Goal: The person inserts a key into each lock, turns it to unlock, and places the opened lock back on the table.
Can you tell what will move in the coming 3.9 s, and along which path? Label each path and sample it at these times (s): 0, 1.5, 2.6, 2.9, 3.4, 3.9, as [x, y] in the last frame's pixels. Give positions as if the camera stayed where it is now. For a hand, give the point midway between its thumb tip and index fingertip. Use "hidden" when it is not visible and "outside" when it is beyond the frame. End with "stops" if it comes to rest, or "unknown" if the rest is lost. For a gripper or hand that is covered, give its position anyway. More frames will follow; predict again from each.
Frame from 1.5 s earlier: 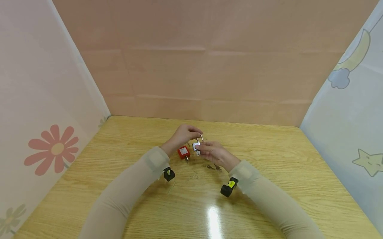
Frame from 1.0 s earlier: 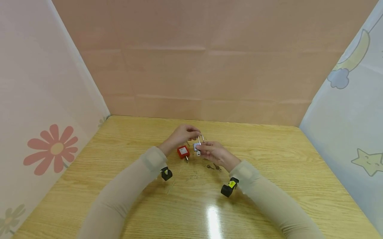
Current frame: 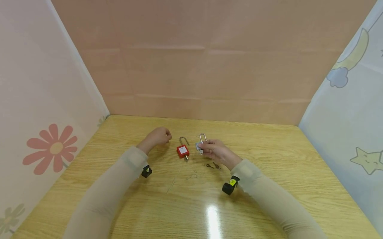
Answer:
silver padlock with key: [200, 146] [194, 150] stops
right hand: [202, 145] [194, 153] [196, 154] [196, 154] [202, 146] unknown

